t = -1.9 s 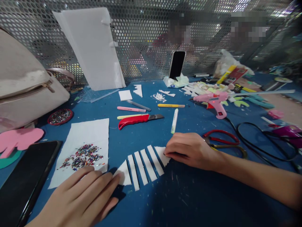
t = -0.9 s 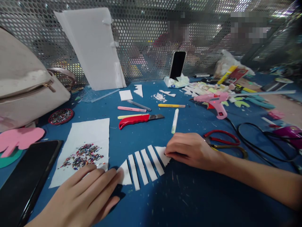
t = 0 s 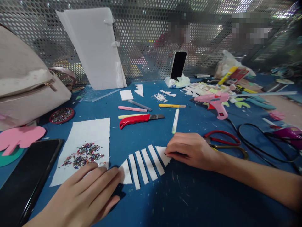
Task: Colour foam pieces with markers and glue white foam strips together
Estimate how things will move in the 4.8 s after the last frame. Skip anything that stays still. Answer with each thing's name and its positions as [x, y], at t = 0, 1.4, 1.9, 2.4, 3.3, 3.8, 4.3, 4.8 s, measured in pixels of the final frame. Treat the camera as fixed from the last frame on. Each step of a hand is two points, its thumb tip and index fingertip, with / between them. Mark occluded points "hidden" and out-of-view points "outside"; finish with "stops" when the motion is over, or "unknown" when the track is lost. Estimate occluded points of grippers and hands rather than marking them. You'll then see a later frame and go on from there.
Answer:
left hand: [118, 191]/[123, 178] [113, 188]/[122, 179] [108, 187]/[122, 180] stops

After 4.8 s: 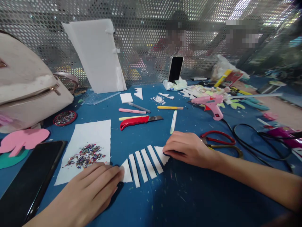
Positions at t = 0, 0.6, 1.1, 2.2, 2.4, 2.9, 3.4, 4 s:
scissors with red and yellow handles: [206, 141] [206, 141] [206, 141] [206, 126] [206, 123] [109, 121] [95, 138] [118, 113]
left hand: [111, 183]/[124, 177] [112, 185]/[123, 179] [112, 186]/[122, 179] [108, 191]/[123, 179] [108, 192]/[123, 179] [107, 194]/[122, 178] [109, 196]/[122, 177] [105, 193]/[122, 178]
right hand: [167, 151]/[166, 152] [164, 216]/[152, 208] [169, 192]/[157, 187] unknown

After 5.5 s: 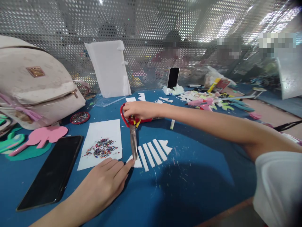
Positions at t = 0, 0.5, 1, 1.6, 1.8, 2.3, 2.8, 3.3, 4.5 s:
scissors with red and yellow handles: [133, 129] [133, 130] [130, 132] [128, 137] [127, 137] [126, 139] [126, 138] [124, 136] [121, 139]
left hand: [125, 173]/[135, 161] [122, 173]/[130, 165] [121, 175]/[128, 172] [122, 175]/[132, 167] [123, 174]/[134, 163] [124, 173]/[134, 160] [125, 173]/[135, 160] [124, 173]/[134, 160] [124, 169]/[135, 157]
right hand: [133, 115]/[131, 122] [132, 117]/[131, 123] [130, 120]/[128, 126] [125, 125]/[123, 131] [124, 126]/[122, 131] [122, 125]/[122, 131] [120, 125]/[120, 129] [119, 124]/[118, 130] [114, 130]/[117, 134]

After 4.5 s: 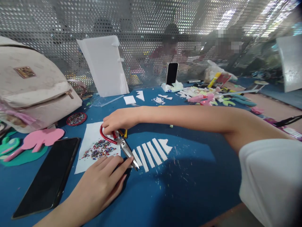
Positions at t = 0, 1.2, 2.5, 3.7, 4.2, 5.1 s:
left hand: [123, 171]/[134, 158] [122, 171]/[133, 159] [132, 182]/[145, 171] [134, 163]/[136, 141] [134, 160]/[136, 139] [134, 160]/[137, 142]
right hand: [112, 130]/[114, 135] [159, 189]/[158, 187] [163, 152]/[161, 156] [163, 144]/[162, 147] [163, 143]/[162, 145] [166, 144]/[163, 147]

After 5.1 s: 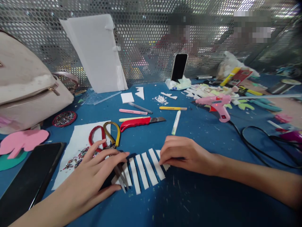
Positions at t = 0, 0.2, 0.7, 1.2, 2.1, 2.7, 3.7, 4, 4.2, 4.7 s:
left hand: [121, 180]/[128, 155] [120, 198]/[130, 158] outside/[172, 192] outside/[175, 176] outside/[178, 175] outside/[178, 177] outside/[179, 176] outside/[179, 175] outside/[179, 176] outside/[179, 176]
right hand: [164, 162]/[160, 165] [164, 162]/[160, 164] [170, 160]/[167, 163] [172, 162]/[167, 163] [174, 161]/[170, 164] [174, 161]/[170, 164] [172, 159]/[168, 160] stops

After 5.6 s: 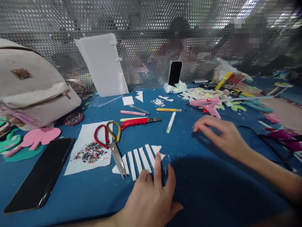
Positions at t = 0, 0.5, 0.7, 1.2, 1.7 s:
pink hot glue gun: [208, 105] [208, 105] [208, 106] [207, 105] [211, 89]
left hand: [174, 206]/[170, 167] [185, 218]/[172, 166] [186, 219]/[172, 166] [185, 213]/[173, 165] [185, 214]/[173, 166]
right hand: [198, 127]/[197, 132] [214, 115]/[218, 107] [207, 114]/[210, 112] [201, 112]/[205, 114] [201, 99]/[202, 104]

